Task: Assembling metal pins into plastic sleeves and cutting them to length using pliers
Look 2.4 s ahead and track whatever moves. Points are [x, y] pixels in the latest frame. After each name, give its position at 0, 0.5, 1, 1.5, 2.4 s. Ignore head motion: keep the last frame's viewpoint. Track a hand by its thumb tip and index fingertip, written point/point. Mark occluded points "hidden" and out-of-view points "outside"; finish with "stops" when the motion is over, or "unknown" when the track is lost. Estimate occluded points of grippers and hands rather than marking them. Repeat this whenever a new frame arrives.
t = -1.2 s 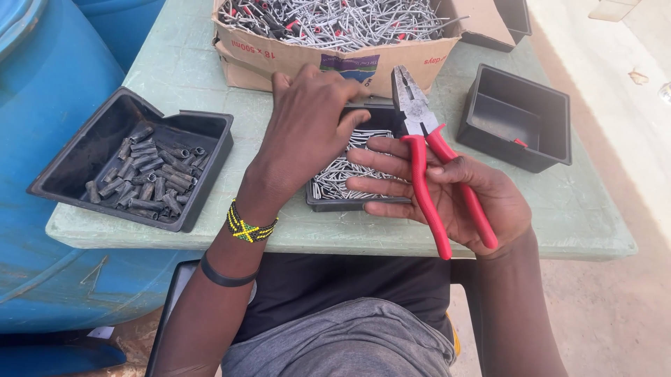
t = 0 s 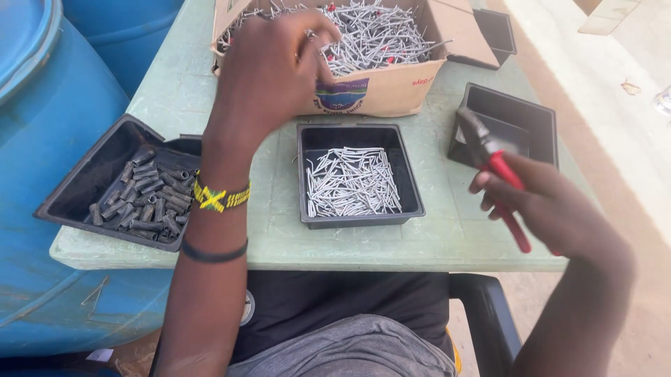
red-handled pliers: [495, 168] [436, 166] [429, 173] stops
left hand: [312, 48]/[336, 48] [274, 55]/[280, 51] [294, 65]/[289, 51] [266, 9]/[273, 14] [265, 68]/[280, 58]
right hand: [488, 180]/[474, 188] [427, 182]/[436, 155] [423, 177]/[430, 156] [422, 181]/[424, 158] [422, 186]/[425, 159]

